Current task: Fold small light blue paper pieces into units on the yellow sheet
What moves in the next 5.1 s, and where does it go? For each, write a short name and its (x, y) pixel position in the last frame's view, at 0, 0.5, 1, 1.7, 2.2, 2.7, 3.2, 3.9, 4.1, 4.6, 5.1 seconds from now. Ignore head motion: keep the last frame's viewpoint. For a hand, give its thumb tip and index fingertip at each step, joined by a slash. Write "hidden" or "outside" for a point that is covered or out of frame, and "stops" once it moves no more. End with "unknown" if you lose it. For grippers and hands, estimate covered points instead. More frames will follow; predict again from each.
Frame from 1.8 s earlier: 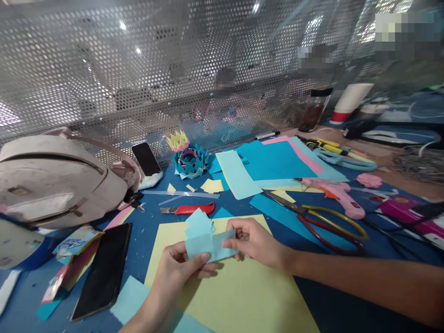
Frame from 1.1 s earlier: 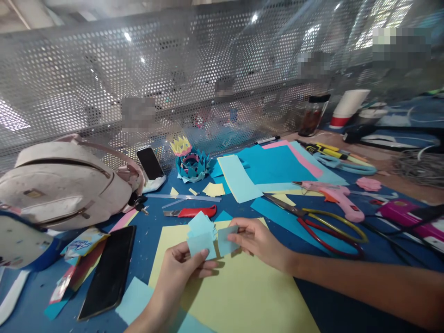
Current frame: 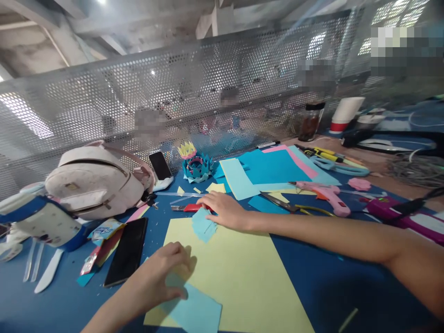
long light blue paper strip: (189, 303) (188, 307) (199, 299) (221, 273) (235, 238) (221, 230) (221, 238) (219, 234) (220, 236) (223, 241) (223, 240)
scissors with red and yellow handles: (297, 209) (297, 209) (297, 209) (297, 209) (297, 209) (297, 209) (297, 209) (297, 209) (297, 209) (304, 215) (327, 210)
left hand: (184, 298)/(190, 273) (187, 301)/(188, 287) (189, 304)/(193, 290) (233, 259)/(229, 245) (226, 258)/(224, 215) (228, 241)/(225, 235) (216, 235)/(210, 246) (212, 230)/(205, 241) (210, 230)/(205, 239) (213, 232)/(212, 242) (213, 232)/(212, 242)
right hand: (206, 218)/(198, 207) (232, 226)/(224, 225) (246, 252)/(235, 256) (250, 251)/(235, 238) (232, 227)/(236, 228) (233, 212)/(223, 221) (229, 231)/(225, 223) (229, 237)/(227, 230) (238, 227)/(234, 223) (323, 223)/(322, 219) (308, 219)/(307, 220)

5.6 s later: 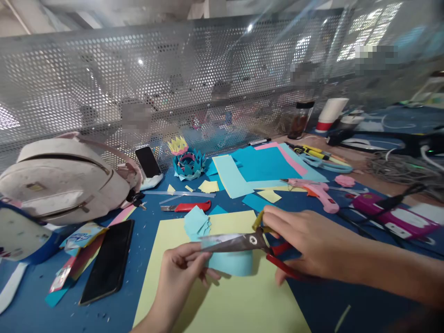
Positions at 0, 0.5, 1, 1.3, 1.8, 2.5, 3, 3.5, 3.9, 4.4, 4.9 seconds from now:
long light blue paper strip: (230, 260) (233, 268) (235, 273) (235, 273) (236, 273) (235, 273) (232, 267) (227, 261) (226, 255) (215, 241) (219, 242)
scissors with red and yellow handles: (264, 242) (262, 248) (262, 250) (263, 250) (263, 250) (263, 250) (265, 232) (286, 211) stops
left hand: (215, 247)/(215, 249) (216, 258)/(219, 258) (221, 261)/(221, 266) (221, 260)/(221, 264) (221, 261)/(219, 272) (221, 260)/(220, 271) (220, 254)/(221, 262) (216, 246)/(214, 258) (215, 244)/(212, 255) (207, 238)/(205, 245) (209, 239)/(206, 256)
right hand: (267, 274)/(267, 236) (261, 266)/(268, 239) (262, 262)/(269, 240) (261, 264)/(270, 241) (262, 266)/(271, 241) (261, 264)/(271, 242) (259, 250)/(278, 239) (289, 208)/(294, 211) (255, 247)/(241, 223) (224, 245)/(231, 235) (228, 236)/(239, 235)

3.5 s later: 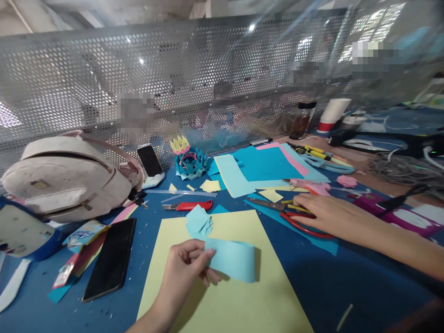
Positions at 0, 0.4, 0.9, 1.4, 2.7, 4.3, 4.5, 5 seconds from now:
long light blue paper strip: (230, 259) (229, 253) (218, 239) (222, 240) (220, 240) (226, 247) (226, 248) (218, 240)
left hand: (219, 245)/(216, 256) (218, 243)/(214, 253) (211, 236)/(208, 244) (212, 238)/(209, 254) (208, 234)/(203, 257) unknown
right hand: (292, 208)/(297, 211) (259, 246)/(244, 222) (227, 244)/(234, 233) (230, 235)/(242, 235) (230, 231)/(247, 242) (234, 231)/(257, 265) (235, 228)/(257, 263) (242, 223)/(230, 229)

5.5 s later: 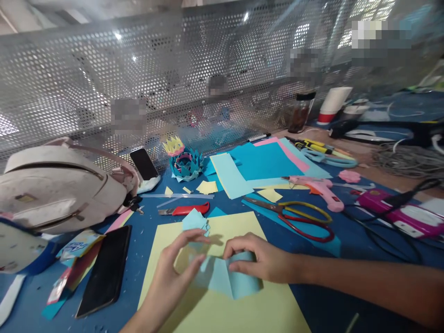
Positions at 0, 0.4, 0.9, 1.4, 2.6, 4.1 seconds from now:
long light blue paper strip: (226, 276) (230, 293) (231, 293) (231, 295) (229, 295) (200, 265)
left hand: (205, 252)/(205, 235) (223, 274)/(222, 277) (224, 275)/(223, 278) (223, 276)/(225, 280) (219, 277)/(217, 289) (206, 256)/(209, 262)
right hand: (227, 268)/(226, 266) (228, 281)/(231, 284) (227, 282)/(232, 285) (227, 283)/(231, 286) (226, 278)/(229, 283) (234, 223)/(226, 217)

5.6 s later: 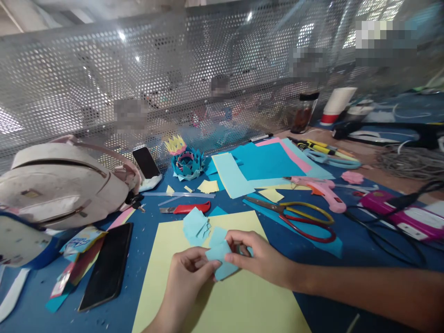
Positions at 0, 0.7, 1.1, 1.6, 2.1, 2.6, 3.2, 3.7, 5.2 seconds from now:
long light blue paper strip: (222, 261) (226, 265) (226, 269) (223, 263) (216, 257) (228, 278) (223, 270) (223, 277) (229, 281)
left hand: (225, 257)/(220, 262) (222, 260)/(217, 272) (222, 265)/(216, 276) (221, 256)/(214, 268) (215, 250)/(210, 262) (225, 273)/(216, 280) (223, 267)/(213, 258) (218, 263)/(205, 265) (225, 264)/(223, 265)
right hand: (222, 257)/(231, 256) (220, 259)/(234, 258) (223, 252)/(232, 258) (223, 255)/(241, 262) (223, 260)/(238, 266) (225, 261)/(250, 273) (228, 245)/(222, 252) (229, 258)/(226, 264) (226, 268)/(232, 276)

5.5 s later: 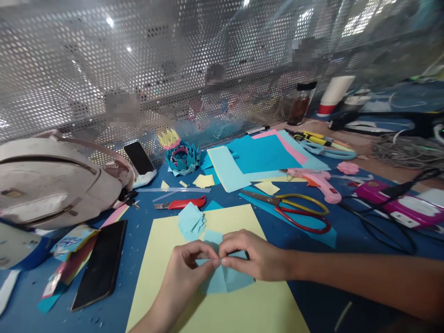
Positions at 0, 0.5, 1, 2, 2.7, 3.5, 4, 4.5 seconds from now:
long light blue paper strip: (224, 276) (222, 270) (217, 260) (208, 242) (209, 245) (197, 304) (197, 322) (197, 322)
light blue paper rectangle: (212, 238) (212, 238) (212, 238) (212, 238) (212, 238) (229, 255) (226, 260) (241, 253)
left hand: (221, 261)/(219, 263) (216, 261)/(212, 259) (214, 258)/(206, 260) (211, 250)/(204, 255) (210, 245)/(213, 254) (189, 271)/(195, 271) (204, 264)/(214, 242) (234, 244)/(230, 246)
right hand: (221, 262)/(226, 270) (219, 258)/(223, 262) (218, 250)/(224, 251) (219, 248)/(230, 241) (222, 237)/(214, 229) (233, 272)/(215, 235) (241, 275)/(209, 241) (252, 277)/(225, 231)

